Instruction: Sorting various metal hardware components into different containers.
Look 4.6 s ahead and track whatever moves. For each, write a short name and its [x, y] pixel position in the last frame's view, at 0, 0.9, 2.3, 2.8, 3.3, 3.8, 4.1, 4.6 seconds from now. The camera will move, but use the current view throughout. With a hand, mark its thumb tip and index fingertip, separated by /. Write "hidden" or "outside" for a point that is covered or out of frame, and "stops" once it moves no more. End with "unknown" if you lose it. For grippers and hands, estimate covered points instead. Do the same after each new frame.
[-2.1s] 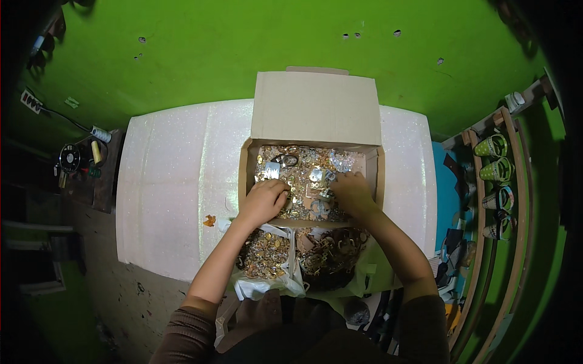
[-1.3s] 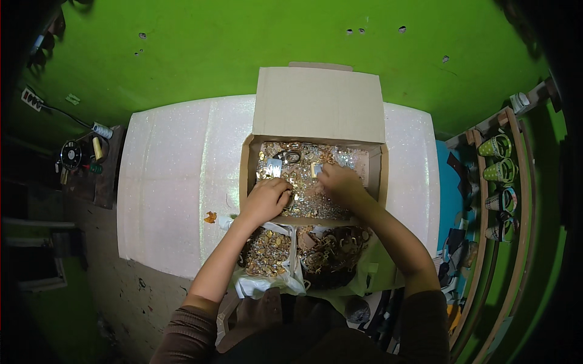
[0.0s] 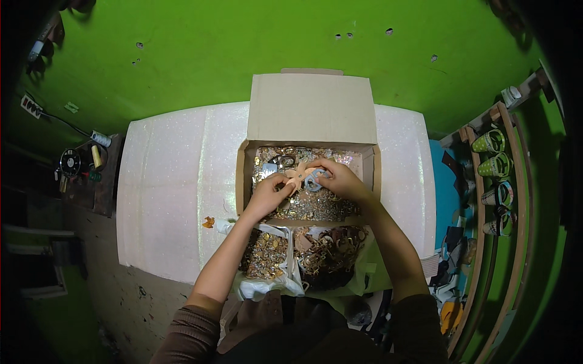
round silver-blue buckle: [314, 180] hidden [310, 189] [306, 192] [320, 186] [334, 180] [343, 177] [341, 177]
left hand: [293, 185]/[290, 187] [284, 187]/[283, 180] [291, 193]/[289, 190] [290, 193]/[289, 189] [291, 195]/[291, 189] [303, 201]/[300, 205] [301, 205]/[296, 207] [301, 202]/[295, 202]
right hand: [319, 178]/[310, 168] [354, 181]/[352, 182] [326, 209]/[321, 195] [316, 201]/[310, 194] [313, 197]/[305, 187] [349, 187]/[347, 181] [346, 195]/[344, 189] [324, 203]/[325, 196]

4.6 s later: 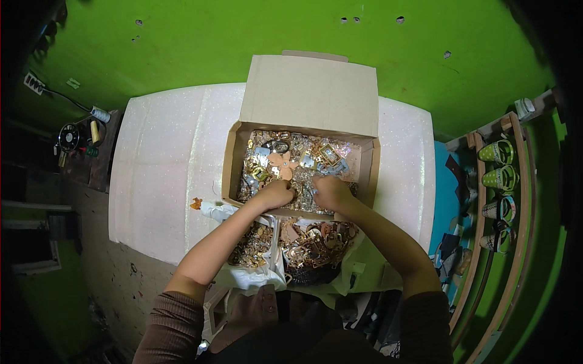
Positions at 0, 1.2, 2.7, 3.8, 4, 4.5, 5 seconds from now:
round silver-blue buckle: [335, 168] [335, 168] [327, 161] [329, 183] [316, 183] [314, 204] [282, 249]
handful of small metal fittings: hidden hidden [268, 174] [272, 177] [280, 180] [298, 204] [280, 227]
left hand: [292, 191]/[287, 190] [284, 183]/[286, 189] [260, 161]/[272, 161] [266, 164]/[277, 164] [274, 166]/[285, 167] [289, 190]/[303, 190] [281, 225]/[295, 225]
right hand: [317, 195]/[318, 187] [293, 189]/[299, 189] [332, 162]/[330, 152] [335, 178]/[331, 168] [321, 181]/[320, 170] [320, 196]/[321, 182] [289, 253]/[288, 234]

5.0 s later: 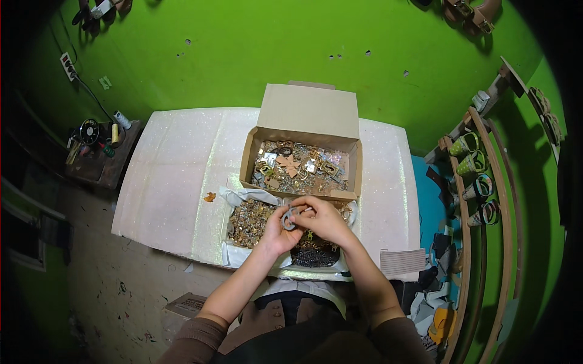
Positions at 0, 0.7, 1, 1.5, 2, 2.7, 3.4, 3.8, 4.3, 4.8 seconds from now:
round silver-blue buckle: [290, 218] [264, 252] [265, 259] hidden hidden hidden hidden hidden hidden hidden
handful of small metal fittings: [286, 211] [265, 240] [263, 244] [271, 230] [272, 222] [271, 227] [276, 228] stops
left hand: [288, 206]/[300, 204] [255, 233]/[263, 232] [256, 236]/[264, 236] [263, 221]/[269, 221] [262, 214]/[268, 213] [262, 219]/[268, 217] [267, 220]/[272, 218] stops
right hand: [297, 217]/[295, 204] [273, 258]/[273, 247] [274, 268]/[273, 263] [321, 235]/[322, 231] [304, 246]/[298, 233] [307, 231]/[306, 219] [314, 235]/[313, 221] [291, 234]/[291, 222] [304, 234]/[305, 229] [316, 260]/[317, 258]

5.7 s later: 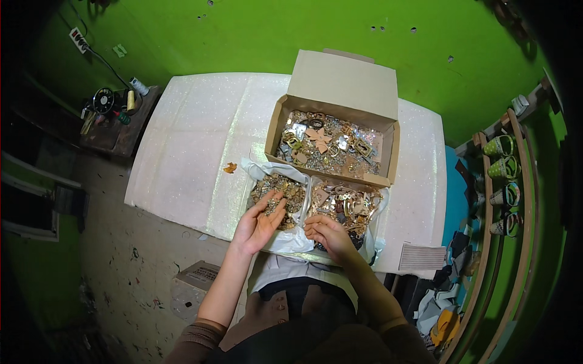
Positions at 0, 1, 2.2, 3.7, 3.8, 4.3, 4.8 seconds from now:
left hand: [265, 203]/[274, 190] [246, 185]/[269, 183] [331, 149]/[329, 140] [305, 145]/[300, 146] [306, 147]/[298, 147] [305, 149]/[292, 141] [298, 144]/[290, 146]
right hand: [315, 224]/[306, 221] [256, 221]/[259, 203] [367, 153]/[368, 141] [351, 168]/[355, 167] [350, 173]/[353, 171] [337, 173]/[343, 174] [315, 169]/[320, 174]

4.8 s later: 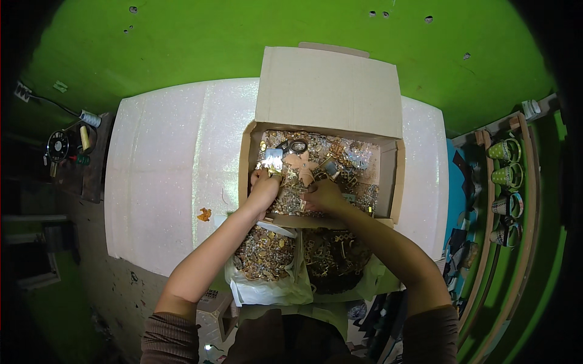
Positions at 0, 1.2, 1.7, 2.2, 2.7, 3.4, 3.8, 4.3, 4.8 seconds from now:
rectangular gold buckle: hidden hidden hidden [323, 188] [319, 185] [311, 180] [294, 176] [292, 179] [291, 256]
gold ring buckle: [319, 178] [319, 178] [319, 178] [319, 178] [315, 174] [309, 166] [282, 174] [280, 179] [280, 258]
handful of small metal studs: hidden [287, 184] [270, 182] [276, 166] [273, 166] [285, 177] hidden hidden hidden
oblong gold buckle: hidden hidden hidden hidden hidden hidden hidden [341, 169] [337, 246]
left hand: [278, 175]/[269, 172] [281, 165]/[301, 157] [264, 161]/[282, 150] [270, 149]/[287, 141] [267, 150]/[283, 141] [277, 160]/[295, 151] [279, 158]/[296, 149] [275, 163]/[291, 151] [274, 236]/[290, 225]
right hand: [302, 197]/[308, 200] [298, 180]/[299, 173] [338, 161]/[341, 163] [329, 184]/[335, 186] [310, 174]/[311, 180] [313, 169]/[308, 168] [340, 149]/[337, 143] [335, 172]/[338, 172] [344, 247]/[338, 237]

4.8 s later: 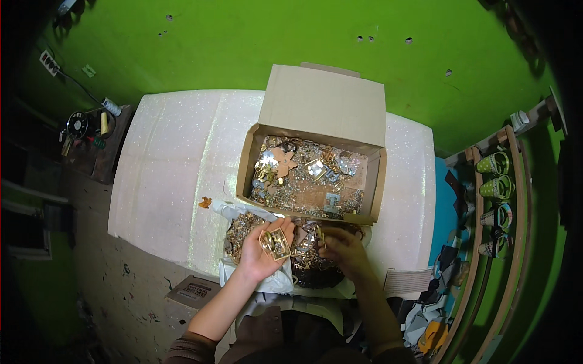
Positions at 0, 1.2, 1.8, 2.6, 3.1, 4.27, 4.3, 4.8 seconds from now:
rectangular gold buckle: [278, 243] [256, 260] [257, 255] [254, 251] [260, 246] [268, 244] [278, 242] [309, 230]
gold ring buckle: [268, 241] [249, 257] [250, 251] [251, 246] [253, 245] [255, 242] stops
oblong gold buckle: [321, 238] [308, 243] [312, 233] hidden hidden hidden hidden hidden
left hand: [265, 222]/[280, 215] [247, 243]/[261, 237] [248, 239]/[262, 233] [245, 233]/[259, 225] [246, 233]/[257, 227] [253, 227]/[266, 223] [252, 227]/[265, 222] [249, 224]/[261, 219]
right hand: [327, 238]/[323, 231] [309, 249]/[311, 237] [305, 235]/[309, 224] [260, 259]/[268, 262] [266, 253]/[273, 257] [278, 253]/[275, 245] [285, 251]/[283, 243] [314, 239]/[314, 233]

